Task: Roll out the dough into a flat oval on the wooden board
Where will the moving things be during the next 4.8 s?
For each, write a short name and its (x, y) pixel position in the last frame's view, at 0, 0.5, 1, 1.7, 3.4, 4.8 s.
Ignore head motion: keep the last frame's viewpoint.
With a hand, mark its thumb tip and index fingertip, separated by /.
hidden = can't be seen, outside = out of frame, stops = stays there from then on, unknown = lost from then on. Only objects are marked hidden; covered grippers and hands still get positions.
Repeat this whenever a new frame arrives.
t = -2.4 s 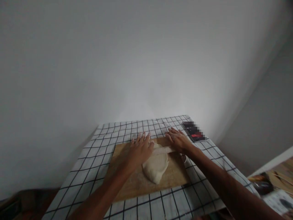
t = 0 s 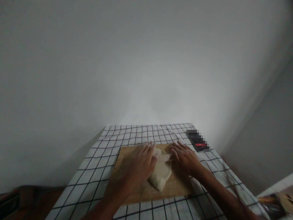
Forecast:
wooden rolling pin: (163, 158) (163, 155) (160, 148) (159, 164) (161, 145) (156, 139)
left hand: (156, 157)/(157, 146) (155, 152)/(155, 142) (150, 144)/(152, 139) (149, 165)/(153, 152) (149, 141)/(152, 138) unknown
right hand: (174, 154)/(170, 149) (171, 145)/(170, 145) unknown

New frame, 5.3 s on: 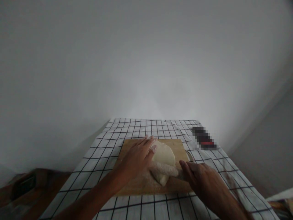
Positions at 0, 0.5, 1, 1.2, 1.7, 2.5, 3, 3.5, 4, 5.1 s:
wooden rolling pin: (166, 170) (161, 167) (164, 172) (165, 181) (164, 161) (165, 159) (164, 168) (159, 156) (158, 166) (158, 158)
left hand: (154, 149)/(157, 141) (154, 145)/(154, 140) (156, 157)/(156, 145) (154, 169)/(157, 152) (157, 151)/(157, 142) (158, 149)/(159, 139) (156, 163)/(158, 152) (154, 138)/(156, 132) (150, 163)/(152, 149) (151, 149)/(153, 138)
right hand: (190, 175)/(179, 167) (177, 152)/(175, 154) (180, 168)/(174, 156) (180, 183)/(174, 166) (172, 145)/(168, 141) (173, 142)/(170, 142) (177, 161)/(172, 154) (170, 148)/(168, 143) (170, 161)/(166, 150) (169, 157)/(168, 147)

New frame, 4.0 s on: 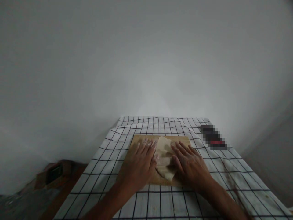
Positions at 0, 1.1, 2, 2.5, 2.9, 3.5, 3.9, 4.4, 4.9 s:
wooden rolling pin: (163, 161) (163, 154) (162, 148) (161, 149) (163, 144) (173, 145) (174, 149) (173, 145) (173, 147)
left hand: (156, 158)/(158, 145) (157, 145)/(159, 135) (154, 141)/(156, 133) (155, 140)/(157, 132) (155, 137)/(159, 133) (163, 138)/(166, 133) (167, 142)/(167, 133) (166, 137)/(166, 130) (166, 138)/(167, 132)

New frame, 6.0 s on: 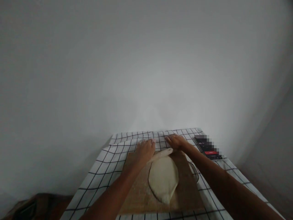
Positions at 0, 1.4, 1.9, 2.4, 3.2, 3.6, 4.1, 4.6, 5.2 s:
wooden rolling pin: (161, 155) (165, 155) (163, 194) (165, 174) (166, 174) (164, 200) (170, 172) (169, 178) (169, 178)
left hand: (153, 144)/(154, 142) (155, 150)/(158, 147) (153, 178)/(160, 168) (154, 170)/(159, 158) (157, 172)/(162, 160) (149, 193)/(157, 178) (158, 165)/(163, 156) (160, 175)/(165, 162) (163, 178)/(166, 163)
right hand: (166, 138)/(169, 142) (173, 148)/(171, 147) (186, 210)/(178, 188) (178, 175)/(178, 160) (181, 177)/(180, 166) (183, 213)/(174, 197) (182, 156)/(180, 155) (182, 168)/(179, 159) (180, 174)/(179, 164)

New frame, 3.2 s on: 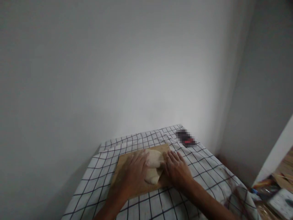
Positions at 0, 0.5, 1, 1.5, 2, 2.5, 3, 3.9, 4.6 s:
wooden rolling pin: (154, 164) (153, 182) (157, 163) (157, 167) (157, 167) (153, 152) (156, 157) (151, 152) (150, 158)
left hand: (147, 164)/(150, 155) (141, 182)/(147, 169) (147, 160)/(151, 152) (149, 166)/(152, 155) (152, 168)/(154, 155) unknown
right hand: (165, 163)/(165, 156) (168, 187)/(160, 178) (165, 147)/(165, 148) (166, 157)/(164, 151) (164, 161)/(163, 154) (154, 135)/(159, 140) (161, 147)/(161, 147) (154, 140)/(159, 144) (158, 153)/(158, 151)

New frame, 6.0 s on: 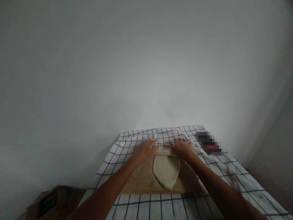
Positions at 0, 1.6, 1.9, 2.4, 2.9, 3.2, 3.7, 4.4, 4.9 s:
wooden rolling pin: (164, 152) (163, 157) (160, 173) (167, 154) (166, 158) (164, 169) (166, 154) (166, 159) (165, 154)
left hand: (155, 148)/(158, 144) (152, 149)/(155, 146) (148, 179)/(152, 162) (157, 144)/(160, 139) (156, 151)/(160, 143) (153, 183)/(157, 165) (157, 149)/(160, 142) (157, 163)/(159, 150) (156, 150)/(159, 143)
right hand: (173, 144)/(174, 145) (171, 149)/(172, 148) (177, 180)/(173, 168) (177, 146)/(176, 146) (177, 154)/(175, 151) (179, 169)/(175, 162) (174, 145)/(175, 149) (179, 163)/(175, 154) (174, 147)/(173, 148)

